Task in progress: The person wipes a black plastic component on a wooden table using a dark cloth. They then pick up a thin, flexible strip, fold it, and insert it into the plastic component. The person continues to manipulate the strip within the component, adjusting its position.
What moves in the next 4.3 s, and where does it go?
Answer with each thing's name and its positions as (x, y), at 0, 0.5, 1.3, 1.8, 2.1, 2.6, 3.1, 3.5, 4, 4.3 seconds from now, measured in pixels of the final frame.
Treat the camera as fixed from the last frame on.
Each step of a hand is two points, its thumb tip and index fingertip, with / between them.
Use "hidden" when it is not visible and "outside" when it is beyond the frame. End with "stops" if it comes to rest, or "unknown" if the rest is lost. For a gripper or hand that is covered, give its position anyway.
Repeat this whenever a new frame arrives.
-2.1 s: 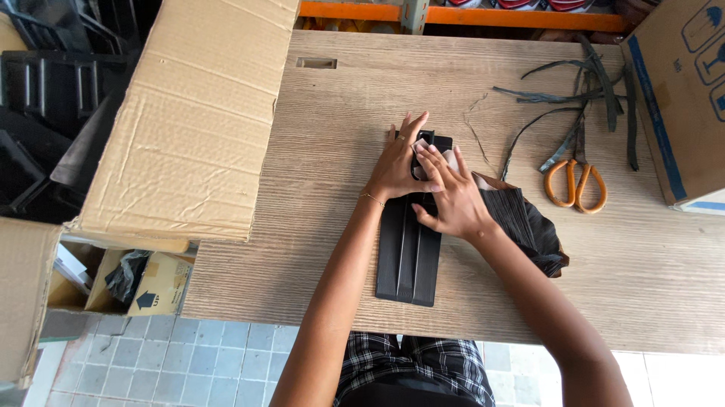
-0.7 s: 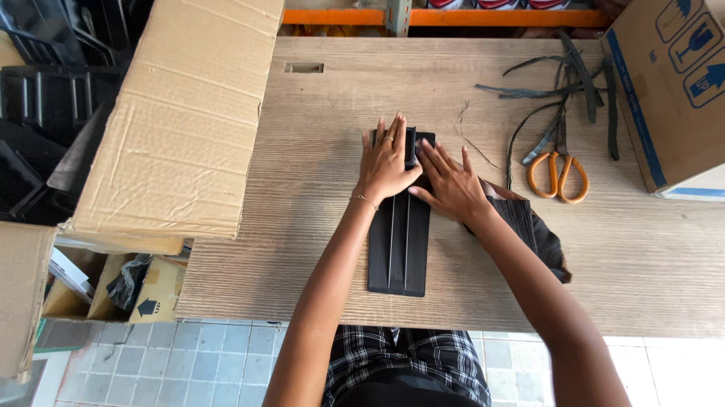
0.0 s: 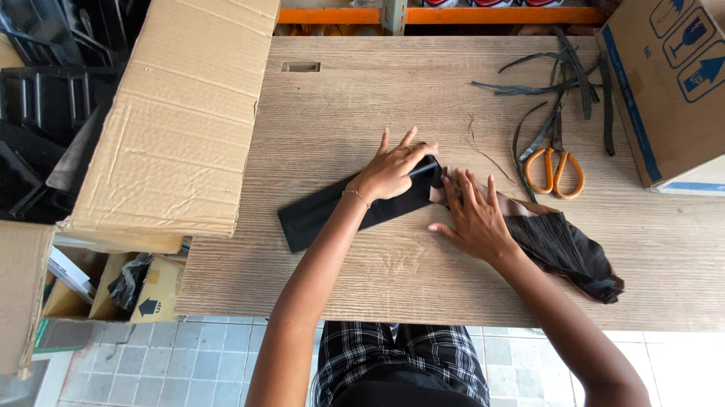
black plastic trowel with handle: (360, 203) (369, 184) (366, 185) stops
dark pleated cloth with brown lining: (542, 239) (546, 242) (534, 241) (532, 241) (539, 241) (538, 240) (538, 240) (534, 234) (524, 247) (494, 243)
left hand: (400, 177)/(437, 152) (414, 189)/(449, 181) (447, 171)/(445, 160) (441, 170)/(448, 165) (440, 170)/(447, 165) (439, 169)/(445, 162) (438, 169)/(434, 151) (436, 171)/(429, 152) (445, 183)/(421, 149) (441, 183)/(424, 151)
right hand: (427, 231)/(445, 179) (432, 251)/(440, 206) (454, 207)/(440, 182) (437, 213)/(439, 181) (437, 219)/(440, 193) (431, 216)/(438, 191) (427, 218)/(443, 186) (421, 224)/(435, 175) (414, 283)/(423, 224) (383, 272)/(391, 216)

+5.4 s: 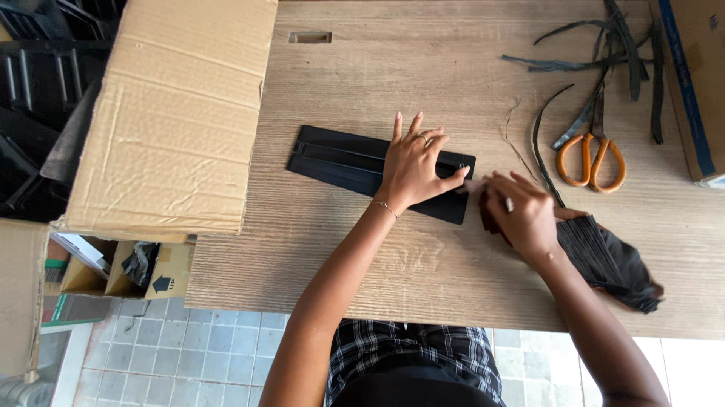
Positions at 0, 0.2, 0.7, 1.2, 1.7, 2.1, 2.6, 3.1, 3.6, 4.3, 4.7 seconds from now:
black plastic trowel with handle: (381, 172) (381, 172) (378, 171) (383, 172) (381, 171) (382, 168) (383, 170) (413, 169) (430, 180) stops
dark pleated cloth with brown lining: (582, 249) (575, 244) (572, 246) (592, 255) (573, 240) (569, 236) (568, 235) (578, 255) (573, 246) (554, 205) (558, 210)
left hand: (464, 175)/(447, 138) (466, 174)/(448, 141) (464, 179)/(449, 145) (463, 183)/(451, 146) (461, 185)/(452, 145) (451, 196)/(467, 159) (455, 195)/(425, 135) (455, 234)/(453, 158) (448, 256)/(461, 161) (443, 257)/(450, 160) (443, 258)/(449, 162)
right hand: (491, 190)/(489, 185) (473, 204)/(461, 188) (476, 217)/(464, 189) (489, 198)/(483, 188) (480, 195)/(462, 162) (474, 204)/(449, 180) (466, 209)/(450, 189) (455, 260)/(449, 230) (445, 228)/(443, 188) (450, 142)/(449, 112) (450, 160)/(445, 134)

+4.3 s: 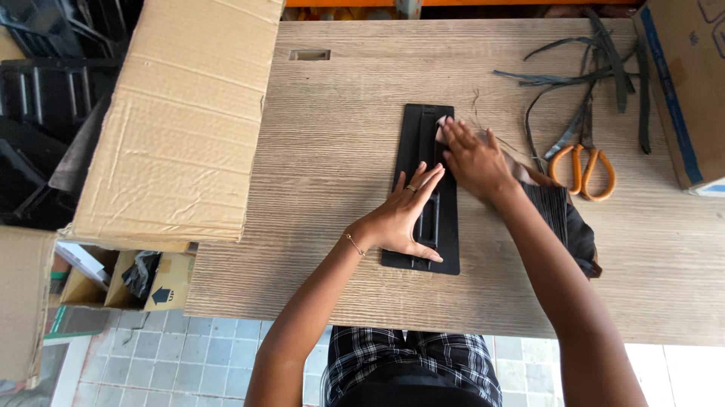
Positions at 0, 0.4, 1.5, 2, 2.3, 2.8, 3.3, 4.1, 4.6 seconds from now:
black plastic trowel with handle: (424, 189) (406, 193) (355, 184) (364, 191) (373, 192) (359, 194) (352, 202) (348, 217) (355, 226)
dark pleated cloth with brown lining: (546, 215) (538, 222) (478, 186) (492, 215) (492, 207) (489, 203) (474, 197) (484, 208) (481, 214)
left hand: (438, 266)/(444, 172) (438, 267)/(442, 174) (431, 254)/(451, 186) (431, 256)/(453, 192) (430, 256)/(454, 192) (430, 255)/(454, 186) (429, 255)/(452, 191) (429, 257)/(452, 184) (430, 255)/(444, 181)
right hand: (444, 155)/(443, 126) (444, 172)/(439, 147) (418, 137)/(416, 114) (434, 191)/(415, 180) (414, 169)/(399, 156) (413, 168)/(399, 151) (404, 139)/(404, 120) (398, 139)/(405, 114) (404, 132)/(424, 106)

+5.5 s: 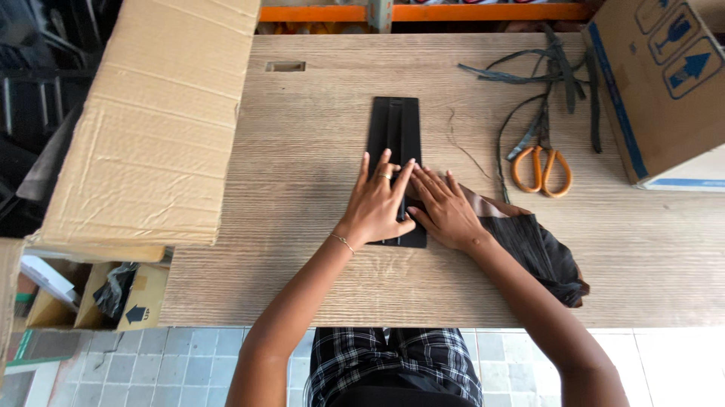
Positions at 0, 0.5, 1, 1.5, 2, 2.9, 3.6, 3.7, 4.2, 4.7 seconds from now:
orange-handled scissors: (542, 154) (542, 154) (542, 154) (542, 154) (542, 154) (541, 186) (550, 187) stops
thin gray flexible strip: hidden hidden hidden hidden hidden hidden hidden hidden (556, 137) (544, 146)
bunch of dark gray strips: (537, 74) (537, 74) (510, 154) (527, 141) (539, 134) (533, 134) (533, 134) (535, 135) (534, 126) (534, 126)
left hand: (405, 223)/(412, 161) (526, 190)/(522, 163) (511, 191)/(495, 161) (540, 169)/(533, 160) (530, 173)/(520, 156) (497, 188)/(490, 168) (488, 177)/(497, 144) (494, 167)/(498, 146) (529, 159)/(503, 114) (533, 160)/(534, 151)
right hand: (407, 211)/(410, 177) (519, 181)/(517, 165) (517, 164)/(530, 136) (550, 151)/(548, 130) (542, 167)/(554, 141) (530, 207)/(542, 214) (512, 168)/(517, 164) (518, 161)/(520, 160) (545, 152)/(545, 153) (525, 157)/(533, 156)

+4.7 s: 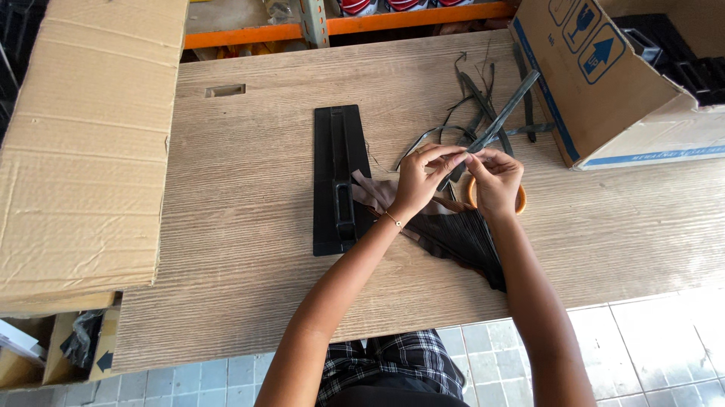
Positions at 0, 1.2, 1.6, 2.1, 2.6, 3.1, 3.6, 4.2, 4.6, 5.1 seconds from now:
dark pleated cloth with brown lining: (446, 231) (446, 231) (446, 231) (462, 239) (432, 234) stops
thin gray flexible strip: (478, 142) (354, 177) (353, 184) (346, 183) (350, 189) (351, 190) (352, 187) (353, 188) (353, 185) (348, 179)
left hand: (465, 158)/(466, 149) (353, 182)/(350, 166) (353, 192)/(349, 176) (343, 182)/(341, 175) (354, 198)/(346, 184) (352, 193)/(346, 179) (352, 188)/(349, 176) (352, 188)/(349, 181) (351, 185)/(351, 184) (331, 173)/(339, 173)
right hand: (465, 154)/(473, 152) (357, 176)/(360, 168) (357, 186)/(375, 170) (366, 195)/(364, 190) (348, 193)/(349, 181) (353, 186)/(356, 176) (355, 185)/(360, 175) (357, 185)/(376, 170) (356, 185)/(385, 172) (366, 181)/(384, 170)

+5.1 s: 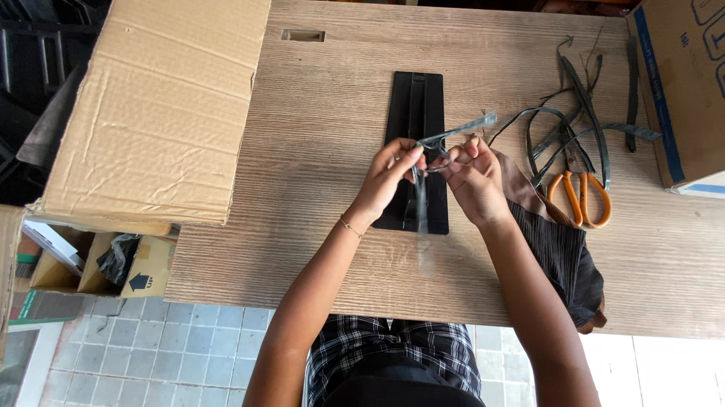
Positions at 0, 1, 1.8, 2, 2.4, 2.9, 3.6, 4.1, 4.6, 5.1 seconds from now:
thin gray flexible strip: (431, 158) (595, 123) (596, 139) (560, 137) (458, 147) (439, 152) (422, 167) (430, 164) (425, 178) (424, 172)
thin gray split-off strip: hidden (339, 141) (524, 168) (507, 175) stops
left hand: (417, 149)/(422, 150) (330, 118)/(340, 130) (592, 143)/(573, 117) (570, 139)/(566, 118) (452, 135)/(451, 129) (365, 125)/(375, 119) (389, 140)/(398, 130) (416, 152)/(421, 138) (400, 165)/(402, 153) (408, 173)/(409, 161)
right hand: (450, 164)/(471, 155) (590, 134)/(602, 133) (603, 132)/(611, 132) (558, 132)/(570, 130) (465, 157)/(466, 156) (459, 162)/(457, 161) (442, 176)/(442, 172) (443, 165)/(442, 168) (447, 178)/(444, 174) (430, 172)/(426, 174)

